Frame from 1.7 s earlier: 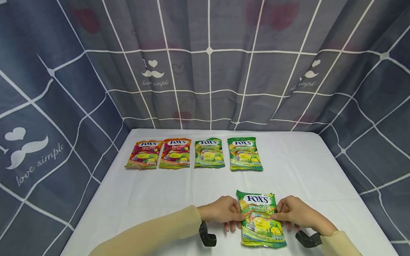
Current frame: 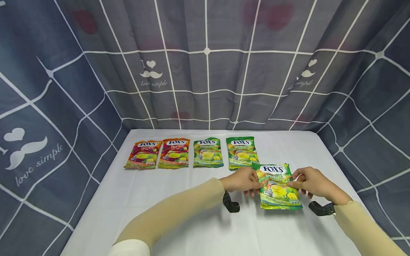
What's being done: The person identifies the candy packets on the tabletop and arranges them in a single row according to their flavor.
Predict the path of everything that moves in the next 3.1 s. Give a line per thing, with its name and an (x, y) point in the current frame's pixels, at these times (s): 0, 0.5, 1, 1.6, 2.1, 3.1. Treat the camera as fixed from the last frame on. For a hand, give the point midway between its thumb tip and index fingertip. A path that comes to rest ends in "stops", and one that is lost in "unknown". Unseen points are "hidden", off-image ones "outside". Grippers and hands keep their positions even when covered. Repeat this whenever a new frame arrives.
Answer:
green Fox's candy packet: (277, 186) (281, 174) (282, 163) (281, 156) stops
left hand: (261, 188) (266, 178) (266, 169) (267, 160) (267, 159) (265, 157)
right hand: (290, 185) (295, 173) (295, 162) (295, 154) (293, 154) (292, 153)

